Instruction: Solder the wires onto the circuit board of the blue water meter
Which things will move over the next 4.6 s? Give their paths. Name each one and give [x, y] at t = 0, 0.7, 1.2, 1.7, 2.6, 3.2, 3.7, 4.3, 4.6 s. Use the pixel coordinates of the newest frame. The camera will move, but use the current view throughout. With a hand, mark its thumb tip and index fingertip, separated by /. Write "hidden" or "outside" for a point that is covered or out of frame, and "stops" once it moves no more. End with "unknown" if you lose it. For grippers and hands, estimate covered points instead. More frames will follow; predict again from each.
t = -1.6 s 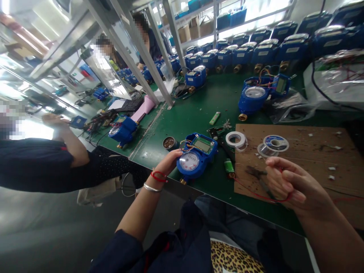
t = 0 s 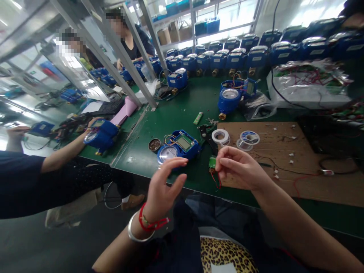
green battery with red wire: [212, 164] [210, 166] [211, 164] [214, 165] [183, 132] [186, 130] [207, 126] [226, 154] [217, 159]
LCD circuit board in blue holder: [184, 142] [184, 142] [184, 142] [185, 144] [172, 131] [174, 132] [180, 139] [182, 142] [183, 142]
left hand: [184, 175]/[186, 163] [206, 177]/[210, 184] [210, 175]/[212, 159] [195, 149]/[180, 131] [161, 137]/[156, 127] [162, 138]/[157, 128] [184, 144]/[167, 126] [187, 149]/[171, 126] [190, 149]/[169, 126]
right hand: [219, 160]/[219, 162] [216, 166]/[214, 148] [209, 174]/[204, 172] [219, 166]/[212, 161] [189, 120]/[182, 124] [195, 120]/[188, 123] [230, 122]/[217, 120] [258, 154]/[241, 149] [245, 160]/[233, 155]

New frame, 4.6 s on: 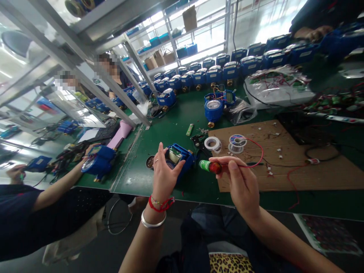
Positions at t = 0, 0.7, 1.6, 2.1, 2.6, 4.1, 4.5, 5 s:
green battery with red wire: [209, 166] [198, 191] [188, 197] [189, 198] [199, 201] [200, 195] [203, 196] [203, 199]
white tape roll: [212, 143] [212, 143] [204, 172] [204, 188] [202, 190] [212, 191] [209, 193] [212, 192]
left hand: [184, 160]/[162, 143] [196, 186]/[201, 181] [198, 198]/[199, 191] [199, 197]/[196, 198] [209, 203]/[209, 199] [199, 200]/[205, 186] [199, 198]/[206, 185] [201, 203]/[208, 188]
right hand: [231, 164]/[219, 160] [203, 220]/[193, 214] [211, 184]/[208, 178] [206, 200]/[205, 195] [212, 197]/[203, 193] [214, 198]/[213, 194] [209, 201]/[210, 200] [211, 199]/[210, 196]

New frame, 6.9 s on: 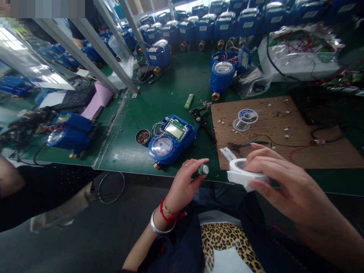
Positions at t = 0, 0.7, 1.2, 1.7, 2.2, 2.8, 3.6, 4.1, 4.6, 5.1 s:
green battery with red wire: [202, 171] [206, 173] [208, 175] [206, 184] [207, 196] [188, 181] [188, 172] [194, 169] [216, 119] [172, 106]
white tape roll: [247, 171] [223, 171] [222, 169] [216, 175] [212, 177] [233, 140] [218, 120] stops
LCD circuit board in blue holder: [175, 130] [175, 130] [175, 130] [175, 130] [175, 130] [175, 130] [175, 130] [175, 130] [176, 131] [157, 123]
left hand: [204, 175]/[208, 161] [205, 176]/[213, 161] [210, 186]/[216, 165] [214, 185]/[213, 166] [213, 198]/[217, 181] [189, 188]/[205, 175] [169, 160]/[193, 166] [185, 169]/[202, 163] [186, 139]/[159, 116] [138, 138]/[130, 124]
right hand: [249, 186]/[246, 179] [222, 177]/[222, 176] [218, 177]/[218, 174] [215, 179]/[215, 181] [210, 183]/[213, 188] [235, 138]/[231, 142] [210, 183]/[194, 184] [213, 182]/[199, 175] [234, 121]/[231, 109] [178, 106]/[178, 99]

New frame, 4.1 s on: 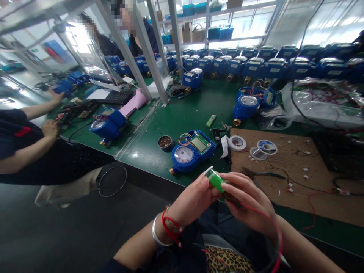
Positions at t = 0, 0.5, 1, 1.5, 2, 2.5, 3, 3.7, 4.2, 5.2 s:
green battery with red wire: [216, 180] [245, 143] [204, 123] [197, 128] [196, 131] [195, 135] hidden hidden [190, 136] hidden
LCD circuit board in blue holder: [200, 143] [200, 144] [186, 133] [180, 134] [179, 134] [180, 134] [179, 130] [185, 134] [184, 131] [180, 130]
left hand: [211, 178]/[225, 177] [209, 153]/[192, 128] [172, 142]/[166, 129] [168, 144]/[164, 130] [168, 144]/[164, 130] [168, 143]/[163, 130] [168, 140]/[164, 127] [175, 145]/[167, 130] [172, 141]/[166, 130] [173, 140]/[166, 130]
right hand: [229, 199]/[221, 187] [260, 148]/[259, 137] [209, 124]/[211, 118] [197, 132]/[196, 128] [195, 131]/[195, 127] [190, 135]/[189, 136] [187, 133]/[189, 137] [182, 127]/[182, 126] [206, 129]/[202, 132] [182, 137]/[188, 138]

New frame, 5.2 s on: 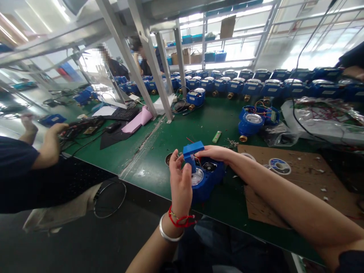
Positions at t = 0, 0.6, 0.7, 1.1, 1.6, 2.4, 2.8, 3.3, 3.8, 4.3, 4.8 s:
blue water meter: [205, 177] [214, 184] [214, 185] [212, 179] stops
LCD circuit board in blue holder: [193, 151] [214, 167] [214, 166] [227, 177] [227, 178] [226, 178] [223, 177] [226, 179] [222, 180] [221, 175] [225, 177]
left hand: [188, 162]/[178, 151] [209, 187]/[188, 164] [206, 183]/[188, 162] [230, 190]/[213, 164] [231, 188]/[208, 163] [232, 188]/[216, 163] [228, 189]/[214, 163] [219, 204]/[228, 190] [213, 195]/[217, 194] [216, 196]/[220, 192] [222, 191]/[226, 189]
right hand: [193, 156]/[198, 157] [225, 151]/[216, 152] [231, 158]/[220, 158] [237, 151]/[228, 153] [239, 155]/[230, 158] [236, 213]/[231, 214] [235, 216]/[230, 215] [232, 205]/[227, 202] [230, 188]/[225, 174] [232, 180]/[224, 164] [234, 184]/[228, 168]

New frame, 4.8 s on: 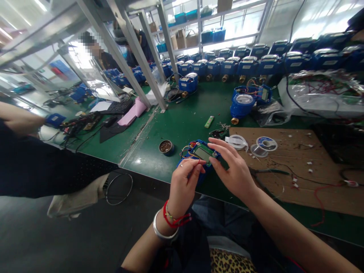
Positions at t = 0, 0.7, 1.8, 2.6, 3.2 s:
left hand: [201, 166]/[207, 165] [200, 166]/[202, 167] [194, 162]/[194, 163] [200, 165]/[202, 166] [200, 164]/[202, 164]
right hand: [212, 159]/[207, 146] [207, 162]/[206, 164] [213, 158]/[209, 146] [214, 154]/[209, 145] [206, 163]/[204, 165]

